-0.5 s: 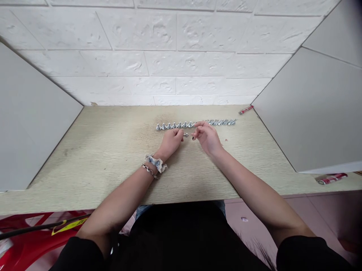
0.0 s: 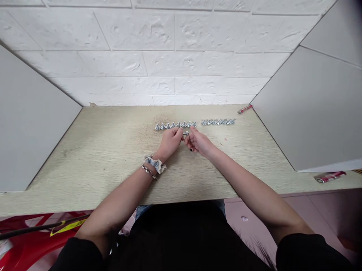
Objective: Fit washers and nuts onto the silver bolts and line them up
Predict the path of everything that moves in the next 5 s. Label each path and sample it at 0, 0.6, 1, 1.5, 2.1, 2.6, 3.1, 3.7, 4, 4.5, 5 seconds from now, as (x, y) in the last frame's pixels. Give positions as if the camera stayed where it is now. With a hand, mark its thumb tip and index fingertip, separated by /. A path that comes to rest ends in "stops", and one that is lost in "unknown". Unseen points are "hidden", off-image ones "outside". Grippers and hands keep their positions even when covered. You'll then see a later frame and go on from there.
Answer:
left hand: (182, 129)/(182, 140) (182, 133)/(181, 142) (179, 131)/(180, 140) (185, 131)/(184, 142) (181, 131)/(181, 140) (185, 131)/(185, 135) (189, 133)/(189, 138) (188, 132)/(188, 133) (188, 134)/(190, 134) (187, 132)/(187, 132) (181, 128)/(183, 127)
right hand: (191, 123)/(186, 144) (184, 138)/(186, 135) (188, 134)/(187, 136) (189, 124)/(188, 137) (185, 137)/(187, 131) (187, 138)/(187, 136) (189, 135)/(188, 134) (192, 124)/(190, 142) (193, 122)/(192, 139) (187, 133)/(186, 130) (186, 142)/(184, 140)

